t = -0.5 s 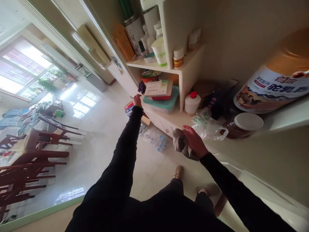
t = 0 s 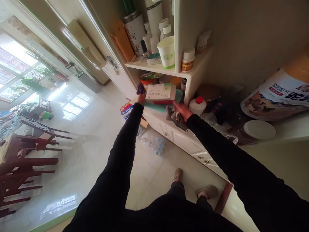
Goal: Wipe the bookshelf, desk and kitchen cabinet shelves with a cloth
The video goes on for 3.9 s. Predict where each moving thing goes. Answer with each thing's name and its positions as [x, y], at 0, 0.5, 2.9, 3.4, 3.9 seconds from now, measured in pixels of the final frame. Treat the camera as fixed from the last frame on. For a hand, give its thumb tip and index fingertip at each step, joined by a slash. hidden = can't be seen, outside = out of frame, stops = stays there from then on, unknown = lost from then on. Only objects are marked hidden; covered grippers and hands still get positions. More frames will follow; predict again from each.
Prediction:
grey cleaning cloth: [175, 117] [173, 119] outside outside outside
teal lidded plastic container: [163, 104] [161, 107] outside outside outside
white medicine box: [160, 92] [158, 96] outside outside outside
right hand: [171, 98]/[170, 105] [171, 107]/[172, 108] outside outside outside

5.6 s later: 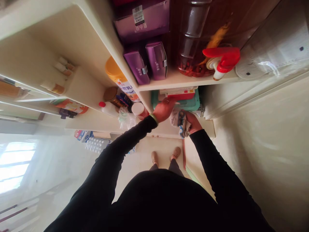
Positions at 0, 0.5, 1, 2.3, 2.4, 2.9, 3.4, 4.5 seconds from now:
grey cleaning cloth: hidden hidden [179, 132] [125, 120] [125, 122] [128, 123] stops
clear plastic bag: [127, 119] [127, 119] [127, 119] [113, 141] [112, 143] [133, 150] [121, 146] [154, 137]
left hand: [171, 105]/[175, 102] [180, 105]/[180, 103] [143, 126]/[141, 124] unknown

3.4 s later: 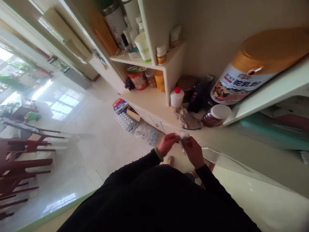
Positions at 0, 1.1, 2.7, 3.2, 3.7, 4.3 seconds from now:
clear plastic bag: [183, 137] [260, 155] outside outside hidden hidden
left hand: [181, 138]/[180, 143] [250, 155]/[263, 149] [288, 150]/[291, 143] [258, 159]/[264, 149] [239, 150]/[236, 141] [210, 124]/[204, 115]
right hand: [183, 139]/[186, 142] [266, 151]/[249, 151] outside outside unknown

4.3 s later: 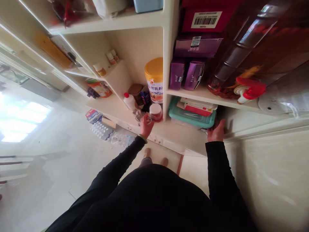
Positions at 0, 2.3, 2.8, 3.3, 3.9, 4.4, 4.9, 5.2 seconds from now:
clear plastic bag: hidden [149, 139] [127, 136] [117, 134] [124, 126] [126, 126] [106, 113] [115, 111]
left hand: [153, 121]/[149, 115] [148, 135]/[150, 133] [127, 138]/[129, 135] [120, 135]/[120, 135] [124, 123]/[125, 127] [124, 126]/[125, 125] [105, 114]/[108, 112] [114, 112]/[117, 111]

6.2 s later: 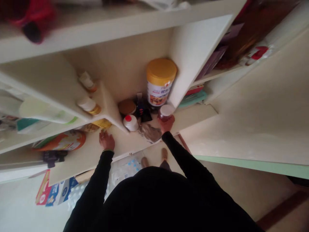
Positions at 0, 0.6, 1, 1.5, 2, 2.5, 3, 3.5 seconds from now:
grey cleaning cloth: [150, 132] [150, 132] [150, 132] [150, 132] [150, 132] [150, 132] [152, 133] [156, 129]
clear plastic bag: [103, 133] [102, 134] [113, 146] [153, 134] [166, 125] [166, 131] [205, 105] [210, 109]
red-brown jar with white lid: [178, 113] [194, 111] [189, 94] [184, 95] [187, 96] stops
left hand: [111, 135]/[107, 130] [107, 133]/[107, 133] [115, 146]/[114, 145] [155, 135]/[160, 131] [164, 128]/[167, 125] [167, 132]/[164, 129] [152, 138]/[148, 127] [154, 135]/[154, 129]

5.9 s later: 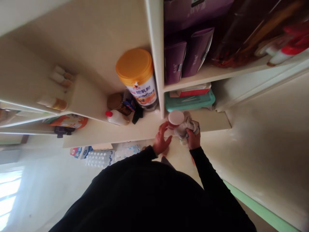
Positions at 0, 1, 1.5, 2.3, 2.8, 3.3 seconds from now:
grey cleaning cloth: [187, 128] [185, 117] [166, 123] [169, 123] [171, 128] [181, 131]
red-brown jar with white lid: [175, 122] [174, 122] [171, 123] [168, 124] [169, 123] [171, 122]
left hand: [172, 136]/[167, 123] [180, 127]/[173, 114] unknown
right hand: [186, 130]/[188, 123] [181, 113]/[184, 109] [170, 129]/[164, 118] [177, 127]/[169, 117] [173, 132]/[164, 124] [185, 119]/[180, 114]

